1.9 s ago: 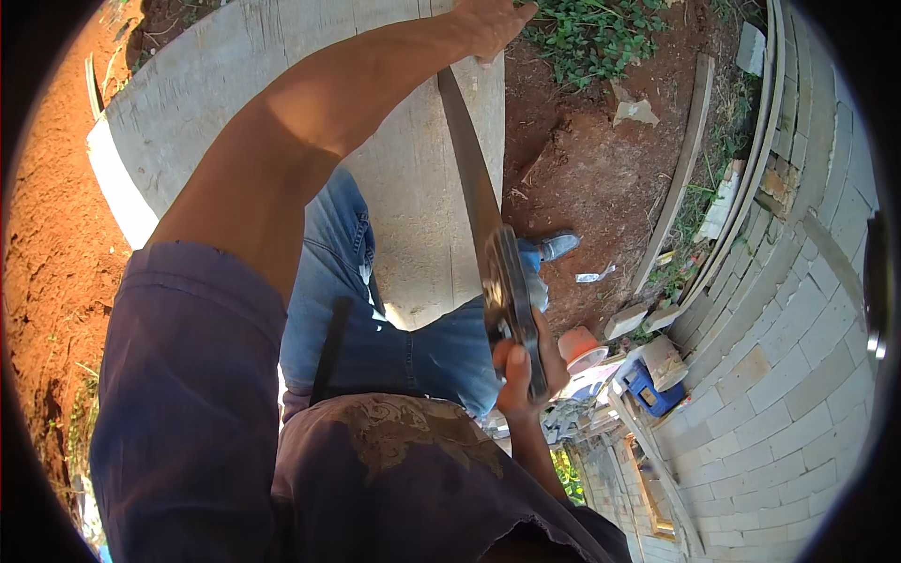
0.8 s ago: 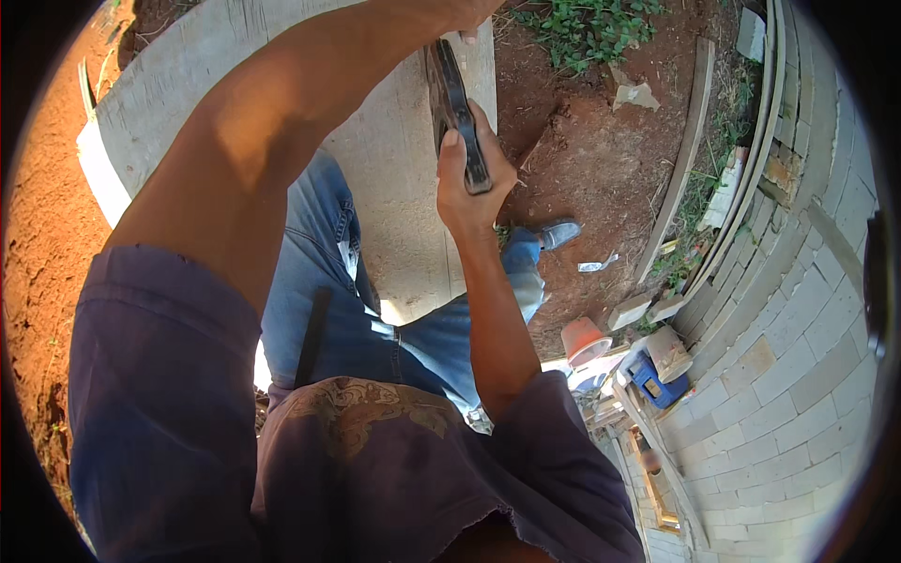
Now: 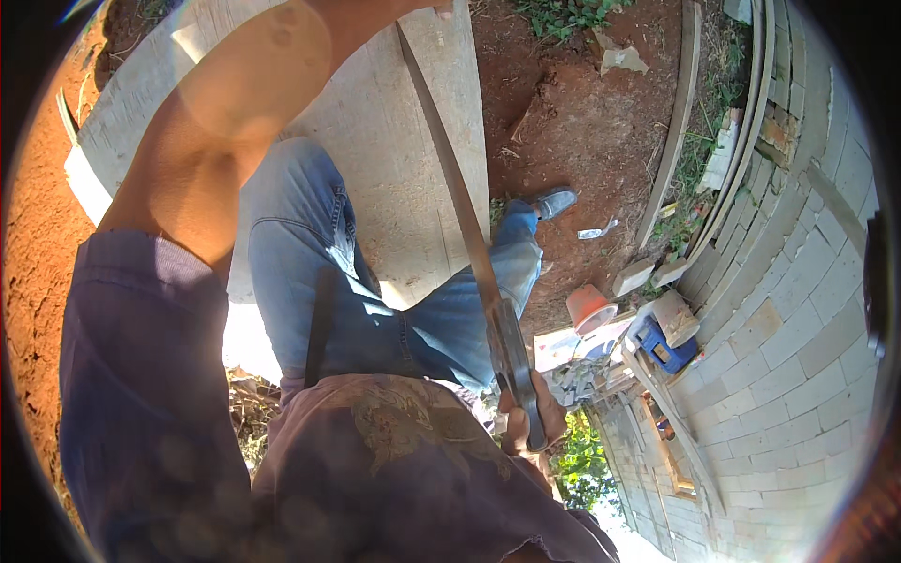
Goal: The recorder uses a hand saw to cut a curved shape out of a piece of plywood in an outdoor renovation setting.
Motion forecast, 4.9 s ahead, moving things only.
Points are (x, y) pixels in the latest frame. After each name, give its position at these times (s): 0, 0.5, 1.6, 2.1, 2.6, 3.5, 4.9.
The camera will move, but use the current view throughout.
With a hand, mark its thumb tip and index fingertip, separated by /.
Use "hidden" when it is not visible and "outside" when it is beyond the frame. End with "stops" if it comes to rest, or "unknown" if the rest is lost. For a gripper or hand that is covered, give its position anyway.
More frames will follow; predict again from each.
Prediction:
hand saw with black handle: (483, 274) (485, 282) (472, 233) (454, 110) (451, 107) (446, 109) (459, 231)
left hand: (442, 8)/outside (435, 17)/outside (449, 8)/outside (444, 53)/outside (441, 53)/outside unknown
right hand: (515, 404)/(523, 365) (517, 412)/(530, 373) (497, 336)/(508, 297) (458, 155)/(473, 124) (460, 158)/(472, 127) (449, 156)/(462, 125) (488, 328)/(493, 299)

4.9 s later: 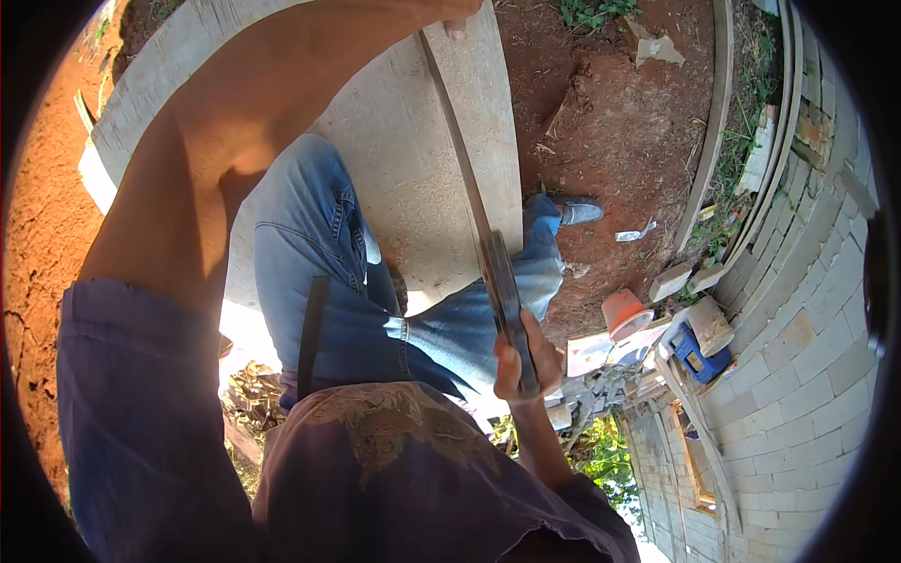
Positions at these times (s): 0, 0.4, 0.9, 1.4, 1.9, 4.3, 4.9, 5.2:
hand saw with black handle: (483, 232) (450, 95) (451, 78) (452, 62) (437, 62) (505, 277) (483, 218) (486, 233)
left hand: (447, 30)/outside (441, 29)/outside (329, 34)/(286, 2) (332, 30)/outside (317, 36)/(273, 4) (319, 33)/(258, 5) (323, 25)/outside (321, 33)/(260, 4)
right hand: (514, 340)/(521, 308) (449, 163)/(473, 112) (453, 141)/(488, 94) (474, 99)/(487, 57) (443, 97)/(469, 57) (533, 366)/(544, 329) (522, 315)/(538, 272) (518, 327)/(537, 285)

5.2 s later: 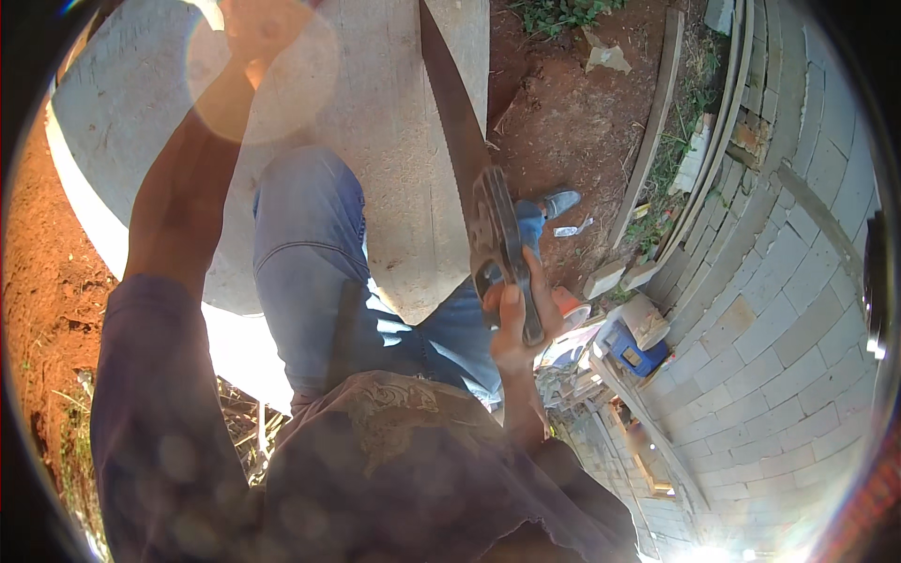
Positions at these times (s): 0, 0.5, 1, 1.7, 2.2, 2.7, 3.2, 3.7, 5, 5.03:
hand saw with black handle: (479, 183) (476, 168) (476, 169) (480, 231) (487, 239) (483, 256) (478, 255) (455, 63) (459, 50) (465, 50)
right hand: (512, 277)/(526, 238) (511, 255)/(524, 216) (503, 255)/(515, 219) (506, 311)/(525, 276) (511, 333)/(526, 294) (495, 336)/(507, 301) (498, 343)/(510, 306) (456, 122)/(489, 88) (451, 115)/(487, 78) (464, 105)/(494, 72)

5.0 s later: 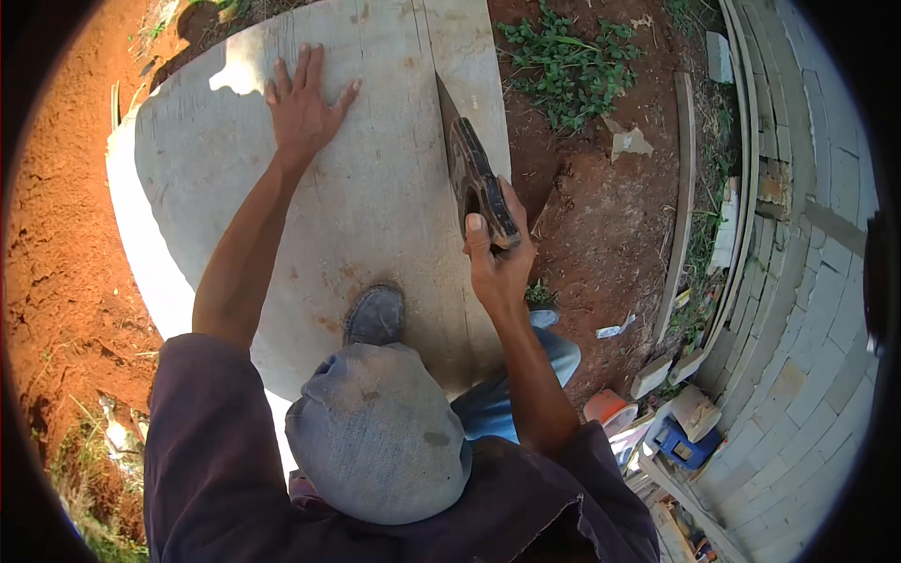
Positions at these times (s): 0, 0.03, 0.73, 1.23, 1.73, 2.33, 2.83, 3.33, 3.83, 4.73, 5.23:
hand saw with black handle: (467, 155) (473, 154) (485, 224) (482, 194) (497, 220) (493, 264) (490, 285) (476, 264) (487, 290) (482, 196) (485, 226)
left hand: (354, 84)/(318, 46) (360, 82)/(324, 45) (500, 130)/(514, 68) (496, 136)/(511, 69) (501, 138)/(517, 67) (491, 141)/(512, 65) (484, 135)/(503, 62) (489, 140)/(504, 60) (482, 131)/(501, 59) (501, 139)/(515, 64) (497, 148)/(516, 74)
right hand: (465, 219)/(498, 180) (474, 209)/(503, 174) (507, 288)/(523, 263) (493, 256)/(501, 231) (504, 288)/(517, 261) (506, 334)/(519, 304) (501, 362)/(514, 335) (498, 348)/(512, 320) (494, 379)/(508, 353) (490, 245)/(503, 222) (490, 285)/(503, 257)

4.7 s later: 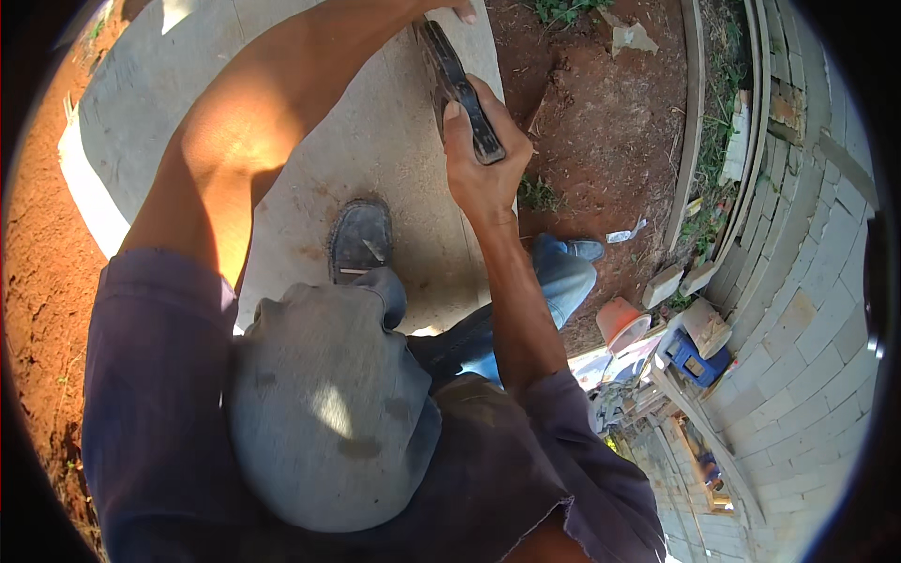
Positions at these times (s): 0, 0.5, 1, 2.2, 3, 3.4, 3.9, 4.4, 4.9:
hand saw with black handle: (448, 77) (457, 112) (447, 70) (487, 274) (435, 74) (436, 92) (419, 90) (438, 78) (476, 224)
left hand: (465, 21)/outside (462, 32)/outside (465, 23)/outside (441, 12)/outside (447, 45)/outside (440, 73)/(470, 7) (432, 65)/(462, 1) (453, 65)/(474, 15) (448, 69)/(475, 10)
right hand: (465, 133)/(478, 106) (471, 179)/(483, 146) (453, 123)/(462, 97) (518, 376)/(526, 349) (427, 95)/(443, 70) (414, 101)/(432, 69) (392, 101)/(421, 57) (419, 74)/(428, 65) (501, 285)/(513, 245)

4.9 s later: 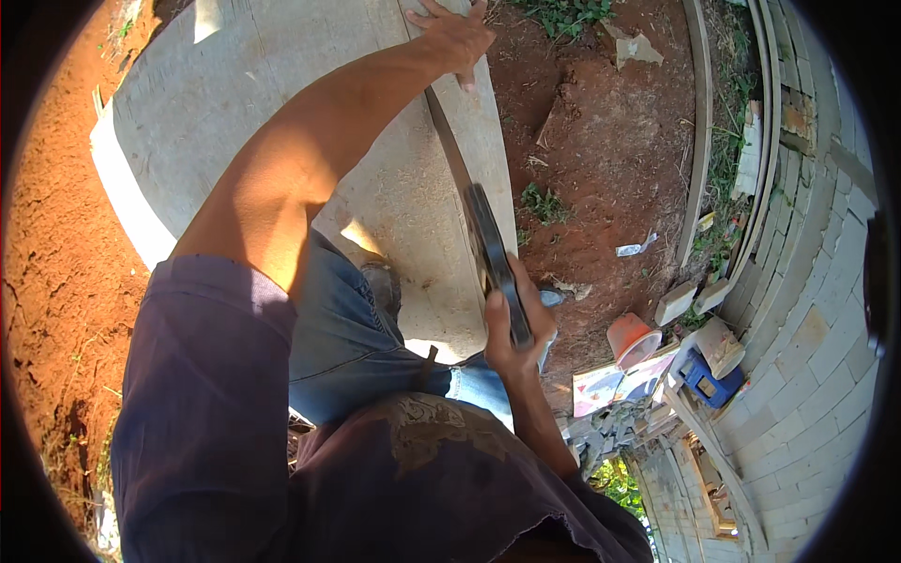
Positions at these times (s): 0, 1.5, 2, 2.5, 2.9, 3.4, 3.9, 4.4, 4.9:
hand saw with black handle: (476, 218) (485, 254) (493, 275) (497, 293) (497, 295) (498, 280) (489, 277) (467, 234) (482, 243)
left hand: (468, 85)/(494, 32) (466, 82)/(496, 17) (469, 80)/(495, 12) (461, 79)/(491, 10) (460, 80)/(490, 11) (471, 94)/(501, 26) (461, 87)/(494, 22) (437, 71)/(468, 6) (509, 50)/(500, 7)
right hand: (494, 274)/(508, 240) (502, 337)/(520, 300) (509, 366)/(525, 327) (515, 391)/(533, 358) (520, 403)/(531, 373) (518, 376)/(533, 342) (509, 370)/(523, 336) (482, 313)/(504, 279) (494, 334)/(522, 295)

